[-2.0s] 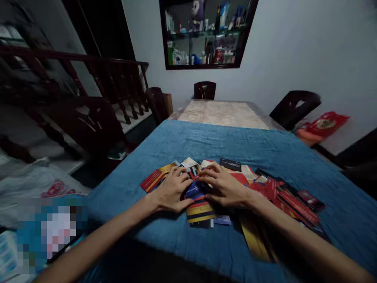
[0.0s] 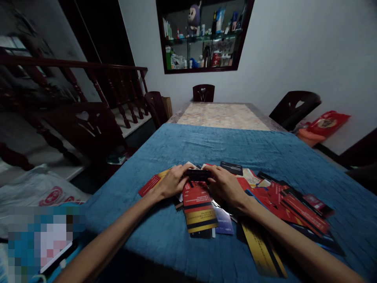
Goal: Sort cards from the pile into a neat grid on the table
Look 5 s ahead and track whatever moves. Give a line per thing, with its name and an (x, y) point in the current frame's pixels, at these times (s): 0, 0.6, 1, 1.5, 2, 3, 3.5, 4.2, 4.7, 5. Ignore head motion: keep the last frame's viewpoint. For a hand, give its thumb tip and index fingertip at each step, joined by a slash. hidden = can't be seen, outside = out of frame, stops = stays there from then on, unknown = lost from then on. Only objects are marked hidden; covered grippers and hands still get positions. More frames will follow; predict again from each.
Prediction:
blue card: (199, 175) (195, 162) (189, 151) (185, 149) stops
red card with white text: (196, 197) (196, 197) (196, 197) (196, 197) (196, 197) (196, 197) (196, 197) (198, 193) (197, 192) (197, 187)
left hand: (187, 177)/(195, 170) (184, 164)/(189, 157) (181, 153)/(185, 146) (179, 154)/(183, 144) (180, 154)/(183, 147) (180, 154)/(182, 146) (179, 160)/(182, 155) (202, 199)/(203, 177) (202, 186)/(200, 184) (202, 192)/(204, 183)
right hand: (209, 178)/(202, 170) (206, 170)/(198, 157) (198, 158)/(193, 147) (190, 155)/(190, 147) (190, 155)/(190, 148) (189, 155)/(190, 147) (195, 157)/(192, 151) (204, 183)/(204, 184) (206, 199)/(204, 190) (205, 195)/(201, 185)

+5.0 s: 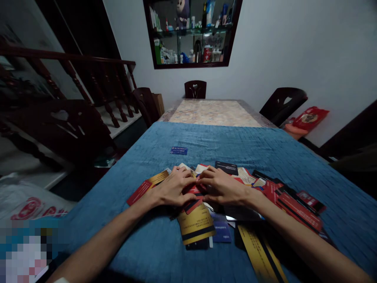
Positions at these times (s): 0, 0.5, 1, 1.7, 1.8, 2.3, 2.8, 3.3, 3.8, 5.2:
red card with white text: (192, 191) (195, 187) (196, 180) (195, 173) (195, 173) (193, 169) (192, 158) (184, 147) (181, 142) (181, 143)
left hand: (198, 197)/(199, 187) (194, 196)/(194, 191) (190, 177)/(192, 182) (185, 175)/(194, 171) (185, 175)/(194, 171) (182, 169)/(192, 165) (184, 160)/(190, 148) (178, 153)/(184, 142) (175, 145)/(179, 142) (175, 145)/(178, 146)
right hand: (201, 200)/(196, 189) (203, 194)/(200, 193) (204, 177)/(199, 179) (206, 172)/(198, 171) (205, 173)/(198, 169) (200, 175)/(198, 165) (199, 164)/(195, 153) (189, 155)/(188, 144) (185, 146)/(186, 143) (186, 146)/(186, 144)

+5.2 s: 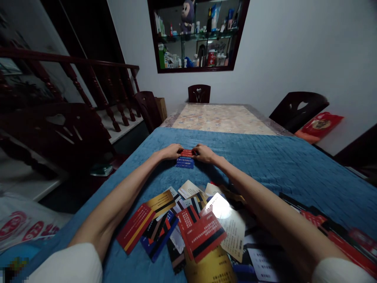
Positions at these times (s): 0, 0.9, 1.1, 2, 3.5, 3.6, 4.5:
red card with gold stripe: (135, 228) (135, 228) (135, 228) (135, 228) (170, 203) (171, 203) (178, 191)
left hand: (179, 155)/(183, 156) (180, 153)/(183, 153) (179, 154)/(182, 153) (164, 169)/(171, 161) (169, 215)/(164, 206) (170, 214)/(164, 207) (169, 191)/(173, 194)
right hand: (192, 157)/(192, 155) (194, 154)/(192, 151) (196, 154)/(194, 151) (170, 189)/(165, 185) (178, 213)/(175, 207) (178, 212)/(176, 208) (193, 188)/(183, 186)

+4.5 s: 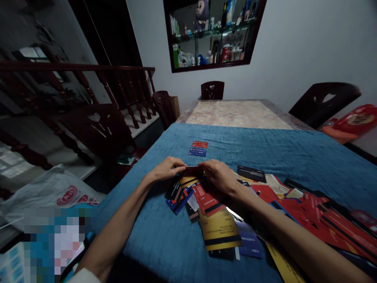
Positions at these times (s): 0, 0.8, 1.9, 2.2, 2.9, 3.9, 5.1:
red card with gold stripe: (193, 171) (194, 168) (200, 154) (201, 147) (200, 140) (200, 143) (200, 144)
left hand: (186, 169)/(189, 172) (186, 167)/(191, 168) (193, 153)/(197, 153) (195, 148)/(198, 149) (195, 145)/(199, 137) (193, 146)/(196, 145) (194, 145)/(197, 145)
right hand: (205, 169)/(197, 167) (207, 167)/(199, 163) (210, 158)/(203, 148) (211, 151)/(206, 144) (208, 144)/(206, 138) (206, 147)/(205, 146) (205, 147)/(204, 146)

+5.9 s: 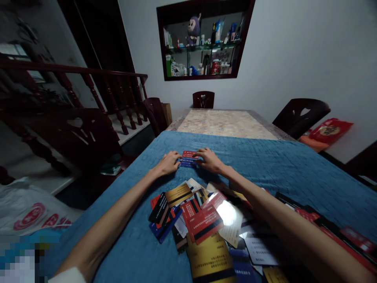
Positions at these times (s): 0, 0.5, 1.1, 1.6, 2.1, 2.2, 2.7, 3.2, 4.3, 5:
gold card with black stripe: (178, 194) (178, 194) (180, 194) (184, 193) (184, 191) (185, 189) (185, 184) (186, 182) (187, 180) (196, 167)
left hand: (179, 163)/(183, 160) (178, 177)/(182, 175) (179, 182)/(182, 184) (182, 191)/(179, 196) (180, 186)/(180, 192) (179, 183)/(180, 190) (177, 179)/(182, 181) (177, 180)/(183, 179) (178, 176)/(183, 175) (190, 175)/(196, 161)
right hand: (196, 161)/(192, 157) (186, 195)/(180, 187) (188, 201)/(183, 194) (187, 199)/(188, 197) (191, 188)/(194, 191) (192, 185)/(194, 189) (199, 180)/(193, 181) (200, 178)/(194, 177) (198, 182)/(192, 171) (206, 173)/(201, 162)

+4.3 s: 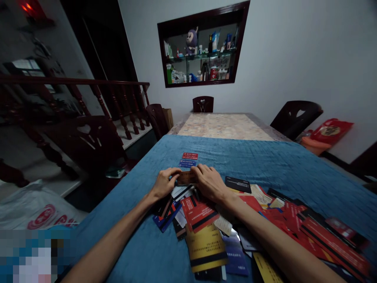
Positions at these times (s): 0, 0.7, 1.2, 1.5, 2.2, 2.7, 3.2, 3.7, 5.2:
gold card with black stripe: (187, 178) (194, 165) (205, 154) (207, 151) stops
left hand: (178, 175)/(183, 173) (189, 173)/(194, 161) (199, 160)/(202, 155) (202, 156)/(202, 154) (199, 152)/(202, 153) (199, 152)/(202, 153) (201, 152)/(203, 153) (203, 153)/(204, 152) (180, 173)/(184, 170)
right hand: (196, 180)/(191, 170) (204, 171)/(199, 161) (210, 161)/(210, 156) (212, 157)/(211, 154) (211, 155)/(211, 153) (211, 155)/(211, 152) (210, 155)/(211, 152) (211, 154)/(212, 152) (202, 176)/(197, 171)

